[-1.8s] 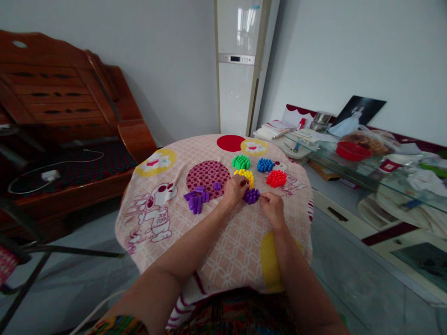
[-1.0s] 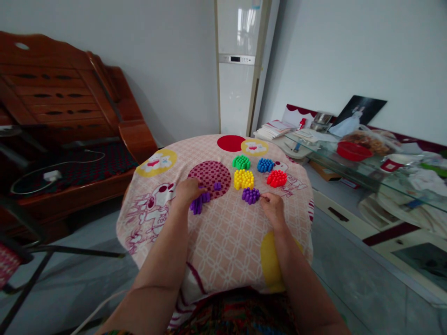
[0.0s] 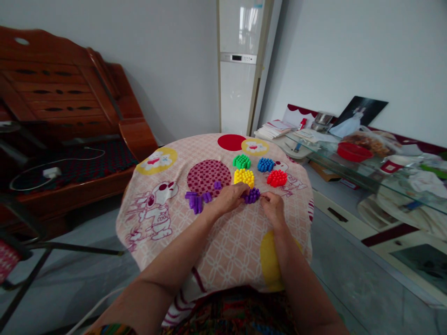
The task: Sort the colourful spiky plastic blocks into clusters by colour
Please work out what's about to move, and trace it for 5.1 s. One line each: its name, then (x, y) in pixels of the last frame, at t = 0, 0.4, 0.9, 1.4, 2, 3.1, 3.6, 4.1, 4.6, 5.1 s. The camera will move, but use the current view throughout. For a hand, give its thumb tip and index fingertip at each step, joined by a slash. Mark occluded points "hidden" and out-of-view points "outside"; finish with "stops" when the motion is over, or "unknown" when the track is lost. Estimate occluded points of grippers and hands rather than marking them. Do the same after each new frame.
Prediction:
purple spiky block: (190, 195) (190, 195) (190, 196) (205, 185) (240, 190) (240, 193) (242, 194) hidden hidden hidden
purple spiky block: (207, 197) (207, 197) (207, 197) (207, 197) (207, 197) (207, 197) (210, 197) (212, 191) (229, 187) (252, 192)
left hand: (241, 199)/(247, 197) (226, 186)/(227, 185) (192, 191)/(188, 192) (204, 186)/(203, 186) (238, 196)/(236, 193) (237, 200)/(241, 195) (208, 201)/(210, 194) (211, 193)/(214, 194) (226, 188)/(228, 189) (258, 203)/(256, 202)

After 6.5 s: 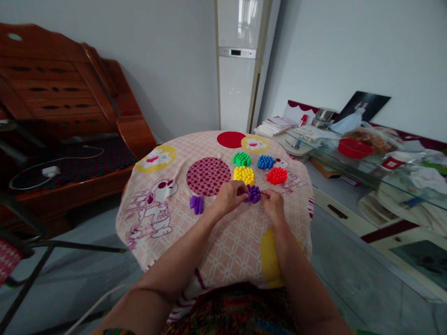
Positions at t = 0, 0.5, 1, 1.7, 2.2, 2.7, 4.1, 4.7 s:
purple spiky block: (196, 202) (196, 202) (196, 202) (234, 194) (236, 198) (238, 198) (248, 206) (252, 199)
left hand: (244, 195)/(246, 194) (245, 196)/(242, 195) (200, 201)/(197, 199) (230, 195)/(232, 192) (231, 201)/(233, 200) (231, 198)/(236, 197) (209, 203)/(208, 200) (210, 205)/(211, 204)
right hand: (262, 196)/(257, 195) (262, 195)/(258, 196) (261, 195)/(258, 196) (262, 195)/(258, 195) (262, 195)/(258, 196) (262, 195)/(258, 196) (252, 212)/(249, 206) (253, 199)/(252, 197)

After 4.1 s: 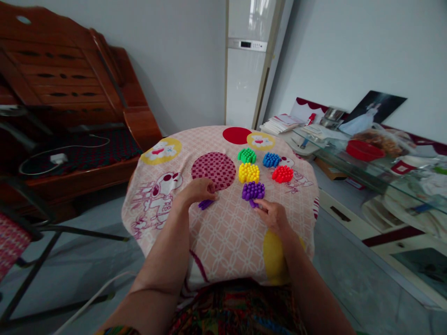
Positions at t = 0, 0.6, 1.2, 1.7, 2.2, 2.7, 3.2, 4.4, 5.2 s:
purple spiky block: (205, 204) (206, 204) (245, 198) (233, 195) (239, 198) (239, 199) (239, 197) (245, 194) hidden
purple spiky block: hidden hidden (242, 206) (258, 203) (275, 200) (271, 200) (264, 198) (262, 197) hidden
left hand: (214, 197)/(213, 195) (214, 200)/(215, 198) (247, 196)/(246, 191) (238, 187)/(235, 190) (237, 205)/(239, 192) (235, 205)/(240, 196) (235, 203)/(240, 193) (250, 202)/(241, 196) (264, 211)/(272, 202)
right hand: (256, 209)/(253, 203) (258, 196)/(257, 194) (241, 207)/(244, 215) (256, 208)/(258, 210) (275, 204)/(278, 208) (275, 203)/(272, 203) (267, 203)/(264, 196) (266, 203)/(264, 199) (294, 175)/(299, 169)

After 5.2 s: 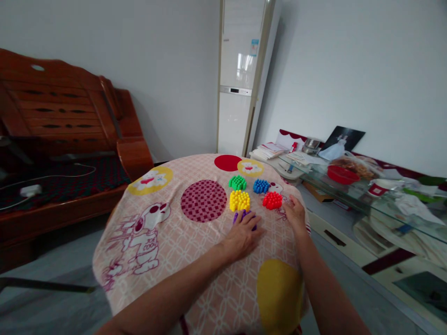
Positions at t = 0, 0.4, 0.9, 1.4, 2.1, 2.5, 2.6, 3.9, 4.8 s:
cluster of purple blocks: (244, 219) (241, 206) (192, 208) (191, 209) (184, 205) (184, 205) (184, 205) hidden hidden
cluster of yellow blocks: (240, 200) (236, 196) (209, 190) (207, 195) (198, 202) (205, 188) (205, 188) hidden hidden
cluster of red blocks: (272, 200) (255, 200) (218, 209) (218, 205) (218, 205) (218, 205) (218, 205) hidden hidden
cluster of green blocks: (237, 182) (237, 182) (237, 182) (237, 182) (199, 190) (233, 206) (233, 206) hidden hidden
cluster of blue blocks: (261, 186) (261, 186) (261, 186) (245, 192) (215, 203) (238, 204) (238, 204) hidden hidden
left hand: (258, 243)/(265, 232) (242, 222)/(246, 213) (195, 191)/(196, 184) (199, 191)/(198, 183) (196, 178)/(201, 180) (229, 175)/(230, 174) (228, 176)/(229, 175) (210, 175)/(206, 172) (210, 228)/(219, 215)
right hand: (284, 201)/(288, 195) (258, 196)/(262, 188) (208, 204)/(204, 193) unknown

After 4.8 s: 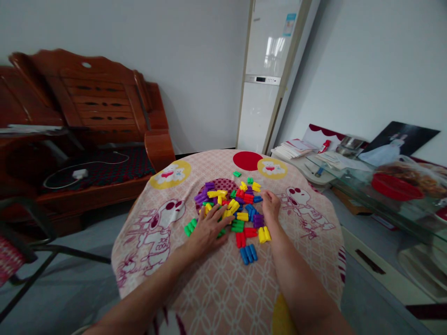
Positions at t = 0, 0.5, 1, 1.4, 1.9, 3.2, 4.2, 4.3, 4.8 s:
green spiky block: (250, 181) (250, 181) (250, 181) (245, 184) (252, 192) (260, 189) stops
green spiky block: hidden hidden hidden hidden hidden (234, 186) (267, 183) (266, 185) (266, 188)
left hand: (224, 233)/(233, 220) (220, 178)/(221, 173) (266, 259)/(266, 254) (239, 237)/(242, 237) (219, 194)/(221, 196) (233, 182)/(232, 185) (221, 180)/(221, 181) (222, 182)/(221, 183) (208, 185)/(211, 185)
right hand: (264, 193)/(261, 192) (244, 185)/(242, 182) (254, 179)/(250, 176) (244, 185)/(239, 183) (252, 193)/(253, 191) (259, 183)/(258, 183) (269, 185)/(270, 185) (268, 186)/(268, 186) (272, 185)/(270, 180)

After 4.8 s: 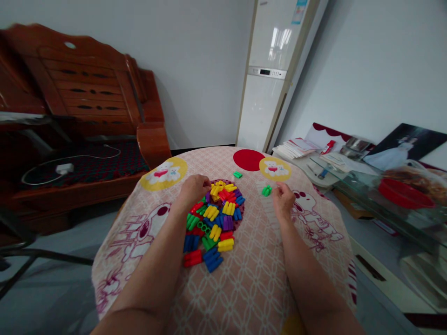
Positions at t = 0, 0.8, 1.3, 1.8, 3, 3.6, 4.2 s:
green spiky block: hidden hidden (234, 196) (268, 185) (268, 189) stops
green spiky block: (237, 174) (237, 174) (237, 174) (237, 174) hidden (252, 181) (263, 187)
left hand: (207, 188)/(210, 188) (204, 203)/(206, 202) (232, 193)/(235, 191) (237, 191)/(238, 193) (241, 171)/(244, 168) (249, 185)/(253, 182) (259, 187)/(264, 181)
right hand: (277, 189)/(275, 184) (265, 191)/(261, 187) (235, 200)/(235, 192) (270, 186)/(269, 187) (278, 196)/(274, 192) stops

